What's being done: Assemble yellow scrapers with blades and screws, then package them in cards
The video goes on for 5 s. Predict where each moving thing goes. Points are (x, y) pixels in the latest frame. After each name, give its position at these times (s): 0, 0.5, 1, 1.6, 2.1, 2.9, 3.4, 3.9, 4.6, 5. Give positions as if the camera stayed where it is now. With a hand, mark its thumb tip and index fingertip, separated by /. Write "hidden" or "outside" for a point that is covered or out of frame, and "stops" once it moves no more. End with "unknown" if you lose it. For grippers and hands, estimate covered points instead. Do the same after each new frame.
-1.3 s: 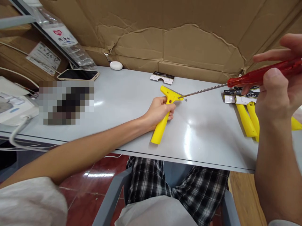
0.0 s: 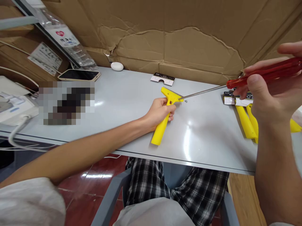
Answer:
right hand: (248, 80)/(279, 46) (250, 84)/(278, 47) (255, 89)/(285, 46) (255, 85)/(277, 46) (243, 82)/(269, 51) (241, 91)/(268, 53) (242, 80)/(264, 55) unknown

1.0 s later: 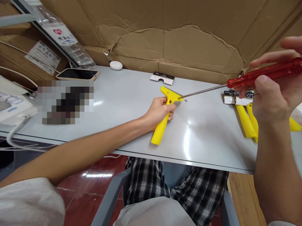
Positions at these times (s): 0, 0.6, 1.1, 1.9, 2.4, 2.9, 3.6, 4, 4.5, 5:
right hand: (256, 87)/(286, 44) (255, 84)/(278, 44) (244, 81)/(270, 49) (242, 89)/(269, 52) (242, 79)/(265, 54) unknown

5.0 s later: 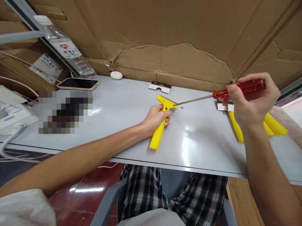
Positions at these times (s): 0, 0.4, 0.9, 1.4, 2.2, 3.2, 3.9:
yellow scraper: (161, 124) (160, 120) (159, 117) (158, 116) (166, 127) stops
red-handled screwdriver: (220, 95) (226, 88) (208, 102) (209, 102) (194, 102) stops
left hand: (174, 116)/(169, 112) (171, 115)/(167, 110) (172, 111)/(167, 108) (166, 107)/(167, 102) (165, 108)/(170, 99) (154, 95)/(160, 95) (156, 104)/(159, 95)
right hand: (225, 86)/(238, 85) (227, 80)/(238, 83) (203, 105)/(206, 102) (208, 105)/(206, 102) (194, 109)/(192, 109) (189, 109)/(185, 104) (186, 109)/(182, 110)

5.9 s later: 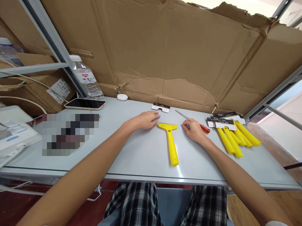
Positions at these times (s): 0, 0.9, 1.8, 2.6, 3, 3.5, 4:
right hand: (184, 126)/(182, 128) (183, 127)/(181, 128) (179, 130)/(176, 130) (185, 130)/(176, 131) (185, 129)/(177, 131) (190, 125)/(183, 125) (186, 127)/(179, 121)

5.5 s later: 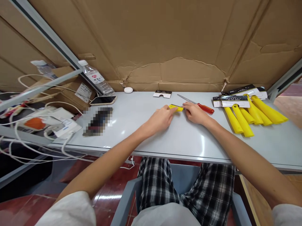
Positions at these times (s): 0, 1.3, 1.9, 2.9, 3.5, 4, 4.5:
yellow scraper: (171, 112) (163, 123) (163, 123) (163, 124) (163, 124) (162, 121) (161, 121)
left hand: (172, 114)/(178, 109) (171, 114)/(173, 109) (171, 115)/(173, 109) (174, 115)/(175, 110) (173, 116)/(175, 110) (169, 113)/(172, 107) (169, 113)/(173, 108)
right hand: (187, 111)/(180, 110) (187, 110)/(184, 111) (184, 107)/(182, 108) (175, 109)/(176, 111) (175, 108)/(176, 110) (186, 111)/(184, 109) (185, 115)/(183, 111)

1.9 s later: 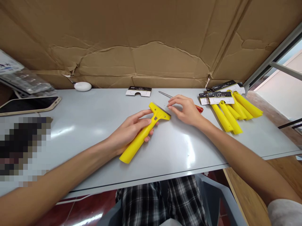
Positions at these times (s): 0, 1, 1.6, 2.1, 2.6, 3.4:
right hand: (169, 108)/(167, 109) (159, 113)/(161, 114) (159, 111)/(161, 112) (173, 112)/(169, 110) (172, 117)/(168, 113) (174, 115)/(169, 112)

